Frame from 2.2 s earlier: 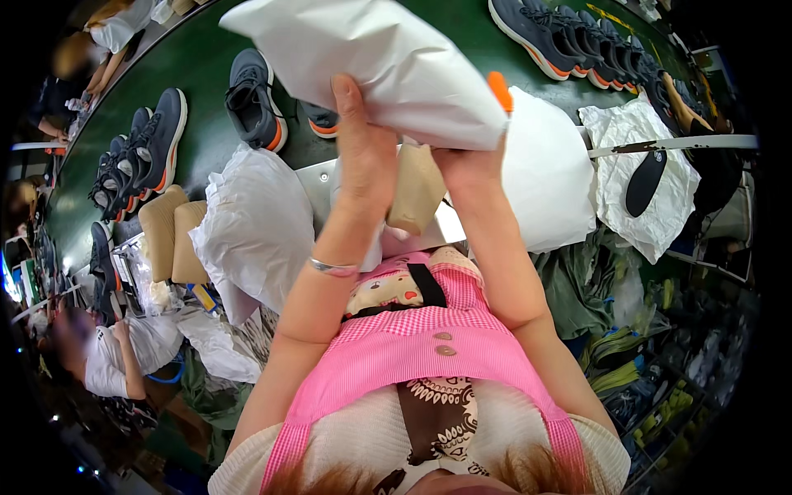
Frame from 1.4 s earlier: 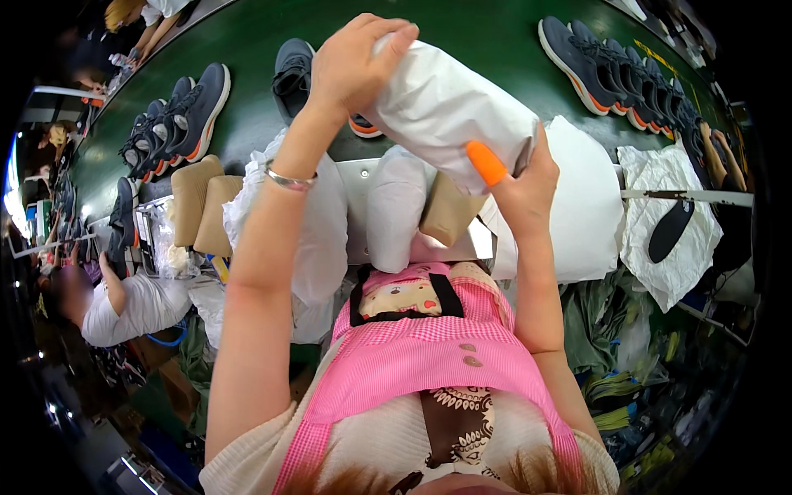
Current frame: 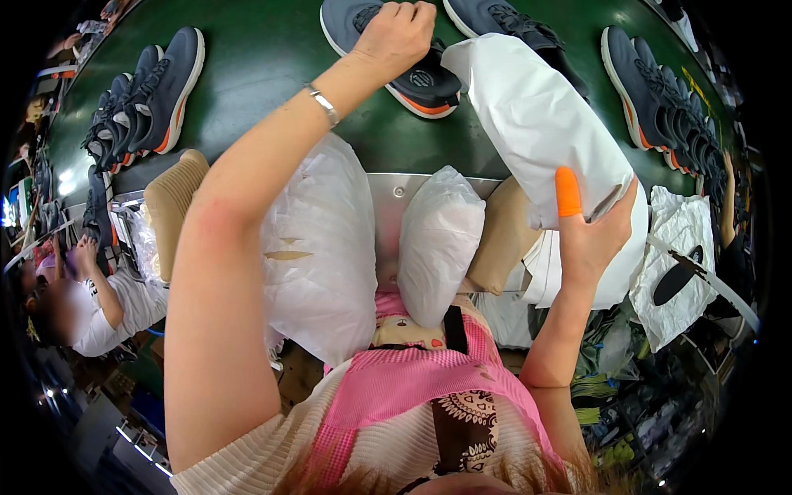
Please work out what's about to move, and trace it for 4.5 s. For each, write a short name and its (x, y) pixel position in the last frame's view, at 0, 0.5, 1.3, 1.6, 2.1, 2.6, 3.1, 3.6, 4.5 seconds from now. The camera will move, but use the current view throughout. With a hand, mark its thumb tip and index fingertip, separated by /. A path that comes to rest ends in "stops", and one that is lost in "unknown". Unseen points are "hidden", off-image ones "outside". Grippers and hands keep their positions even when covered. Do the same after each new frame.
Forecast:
white paper-wrapped shoe insert: (544, 124) (462, 111) (401, 52) (388, 64) (376, 63) (367, 61) (348, 69) (315, 86) hidden
gray sneaker with orange heel: (396, 62) (375, 41) (381, 71) (371, 71) (373, 84) (356, 58) (370, 86) (311, 41) (311, 41)
left hand: (419, 33)/(430, 13) (393, 47)/(376, 18) (380, 33)/(390, 23) (383, 23)/(384, 24) outside/(389, 0) (374, 76)/(317, 47) (367, 26)/outside (256, 223)/(281, 161) (308, 229)/(309, 175)
right hand: (561, 169)/(614, 156) (479, 154)/(521, 112) (400, 66)/(433, 49) (393, 76)/(422, 61) (375, 65)/(392, 57) (375, 62)/(371, 20) (375, 13)/outside (322, 291)/(301, 251) (316, 281)/(314, 239)

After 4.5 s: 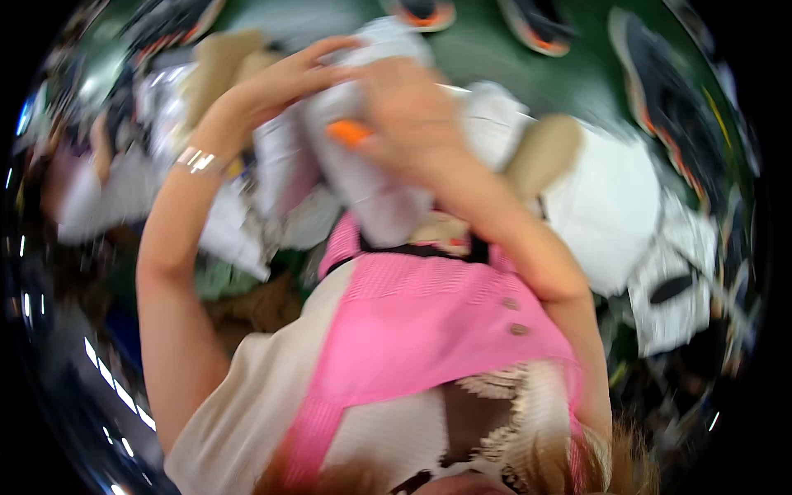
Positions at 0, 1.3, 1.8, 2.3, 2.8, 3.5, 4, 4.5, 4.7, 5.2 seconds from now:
white paper-wrapped shoe insert: hidden (511, 66) (505, 67) (562, 48) (678, 101) hidden hidden hidden hidden (681, 153)
white tissue paper sheet: hidden (644, 245) (610, 211) (667, 259) (690, 229) (716, 240) (716, 279) (717, 300) (714, 307) (713, 264)
left hand: (354, 75)/(363, 43) (493, 30)/(495, 34) (501, 43)/(500, 43) (566, 30)/(557, 30) (674, 106)/(663, 103) (643, 90)/(644, 82) (684, 114)/(679, 106) (719, 150)/(699, 117) (720, 143)/(706, 124) (672, 90)/(662, 72)
right hand: (347, 125)/(360, 78) (622, 131)/(630, 119) (590, 174)/(594, 178) (687, 252)/(684, 240) (700, 197)/(698, 190) (686, 101)/(681, 86) (698, 218)/(709, 190) (688, 163)/(738, 229) (673, 160)/(733, 204) (712, 207)/(705, 175)

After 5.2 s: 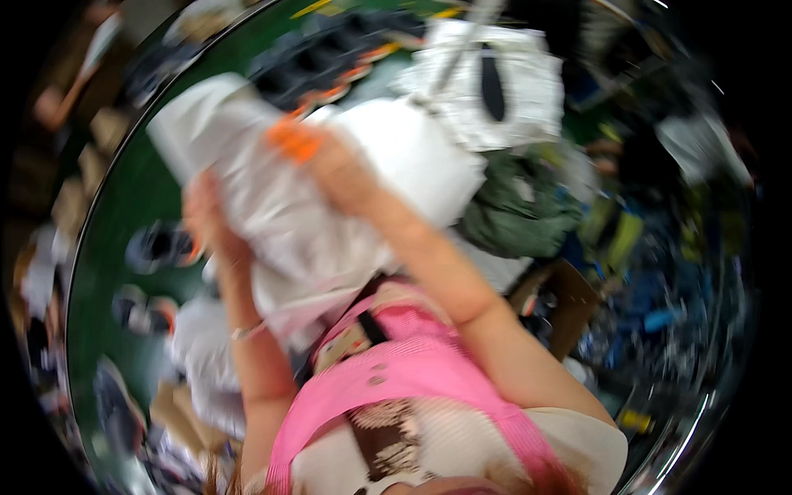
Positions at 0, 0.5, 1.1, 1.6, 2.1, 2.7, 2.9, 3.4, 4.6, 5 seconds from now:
white paper-wrapped shoe insert: (247, 173) (194, 227) (200, 244) (187, 254) (201, 251) (187, 242) (172, 246) (142, 267) (171, 236) (180, 236)
white tissue paper sheet: (272, 204) (189, 282) (193, 288) (196, 310) (188, 302) (168, 278) (154, 286) (128, 311) (152, 271) (165, 260)
left hand: (197, 183)/(200, 168) (145, 225)/(164, 192) (142, 234)/(154, 214) (106, 268)/(116, 235) (122, 236)/(128, 223) (131, 259)/(138, 231) (129, 273)/(135, 237) (122, 299)/(116, 255) (130, 267)/(142, 235) (182, 253)/(198, 218)
right hand: (278, 142)/(264, 138) (230, 284)/(223, 162) (271, 279)/(241, 208) (260, 222)/(262, 258) (249, 290)/(230, 205) (257, 248)/(236, 189) (236, 212)/(212, 187) (215, 213)/(199, 198) (252, 180)/(220, 195) (243, 200)/(222, 202)

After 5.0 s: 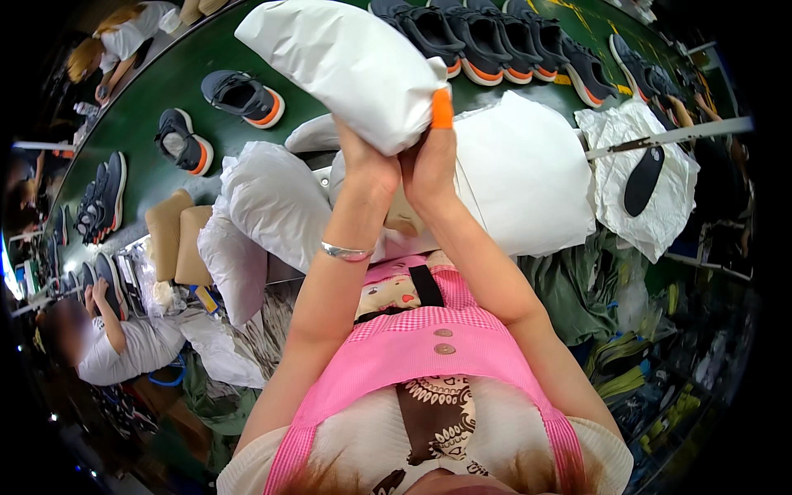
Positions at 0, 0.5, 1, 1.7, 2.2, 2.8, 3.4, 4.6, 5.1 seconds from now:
gray sneaker with orange heel: (243, 99) (243, 99) (243, 99) (230, 103) (280, 68) (272, 74) (288, 91) (283, 94) (269, 87)
white paper-wrapped shoe insert: (346, 72) (367, 71) (331, 62) (275, 67) (275, 85) (293, 76) (288, 82) (287, 89) (278, 87)
white tissue paper sheet: (346, 72) (367, 71) (331, 62) (275, 67) (275, 85) (293, 76) (288, 82) (287, 89) (278, 87)
left hand: (336, 87)/(369, 73) (335, 92)/(355, 68) (329, 97)/(357, 80) (232, 105)/(202, 93) (283, 69)/(290, 56) (302, 63)/(293, 69) (284, 67)/(278, 75) (278, 66)/(267, 53) (288, 103)/(258, 93)
right hand: (448, 93)/(412, 79) (435, 83)/(407, 88) (352, 141)/(396, 70) (321, 94)/(338, 55) (333, 76)/(348, 62) (329, 69)/(358, 54) (298, 91)/(308, 57) (295, 77)/(296, 54) (289, 87)/(284, 60)

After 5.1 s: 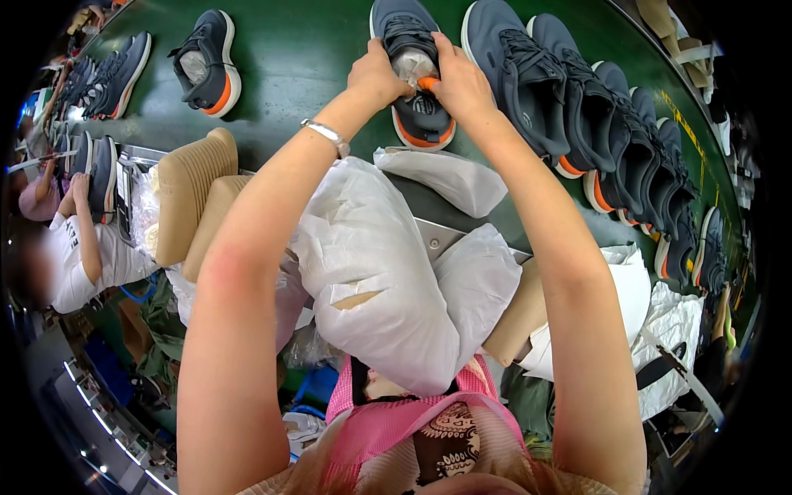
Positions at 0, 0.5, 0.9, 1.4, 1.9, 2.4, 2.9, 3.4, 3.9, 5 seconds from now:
gray sneaker with orange heel: (412, 72) (423, 94) (340, 72) stops
white paper-wrapped shoe insert: (413, 68) hidden hidden hidden hidden (337, 44) stops
white tissue paper sheet: (413, 68) hidden hidden hidden hidden (337, 44) stops
white paper-wrapped shoe insert: (445, 178) (445, 178) (463, 163) (418, 341) (377, 345) stops
left hand: (413, 95)/(377, 53) (406, 54)/(384, 41) (325, 63)/(324, 51) (349, 240)/(337, 184) (341, 260)/(363, 207) (363, 286)/(358, 228) (267, 291)/(238, 233) (302, 253)/(264, 225) (317, 283)/(299, 249) (218, 103)/(213, 89)
right hand: (427, 77)/(440, 37) (447, 30)/(472, 13) (475, 167)/(483, 148) (488, 318)/(450, 289) (401, 340)/(417, 337) (394, 204)/(387, 177) (340, 281)/(343, 234) (342, 302)/(356, 252) (313, 238)/(314, 219) (323, 251)/(322, 245)

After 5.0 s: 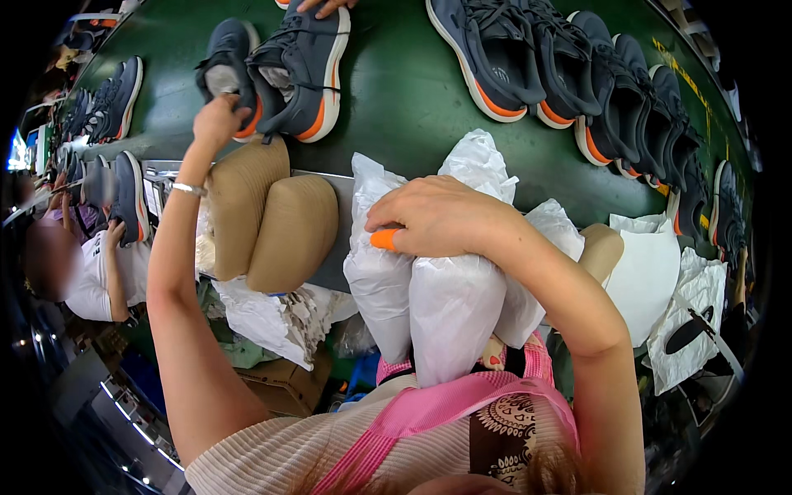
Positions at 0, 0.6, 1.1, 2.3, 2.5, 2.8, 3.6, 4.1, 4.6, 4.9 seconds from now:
white paper-wrapped shoe insert: (222, 82) (251, 73) (159, 84) hidden hidden hidden hidden hidden hidden hidden
gray sneaker with orange heel: (230, 77) (264, 67) (164, 71) (156, 132) (156, 132) (156, 132) hidden hidden hidden hidden
gray sneaker with orange heel: (303, 72) (327, 62) (210, 76) (205, 118) (205, 118) (205, 118) hidden hidden hidden hidden
white paper-wrapped shoe insert: (276, 82) (309, 72) (198, 87) (176, 134) (176, 134) (176, 134) hidden hidden hidden hidden
white tissue paper sheet: (276, 82) (309, 72) (198, 87) (176, 134) (176, 134) (176, 134) hidden hidden hidden hidden
white paper-wrapped shoe insert: hidden hidden hidden hidden hidden hidden (358, 263) (303, 413) (646, 302) (699, 296)
white tissue paper sheet: hidden hidden hidden (642, 300) (642, 300) (642, 300) (642, 300) (649, 306) (638, 299) (687, 364)
left hand: (243, 108)/(235, 95) (282, 74)/(260, 60) (161, 90)/(153, 72) (388, 276)/(373, 252) (385, 276)/(368, 251) (392, 295)/(381, 261) (307, 227)/(302, 195) (227, 379)/(268, 303) (665, 307)/(662, 271) (707, 306)/(703, 282)
right hand: (388, 237)/(383, 231) (391, 235)/(384, 230) (394, 234)/(388, 228) (434, 194)/(421, 187) (450, 226)/(439, 205) (413, 278)/(407, 269) (447, 256)/(446, 204) (639, 260)/(649, 252) (655, 283)/(652, 280) (716, 330)/(718, 317)

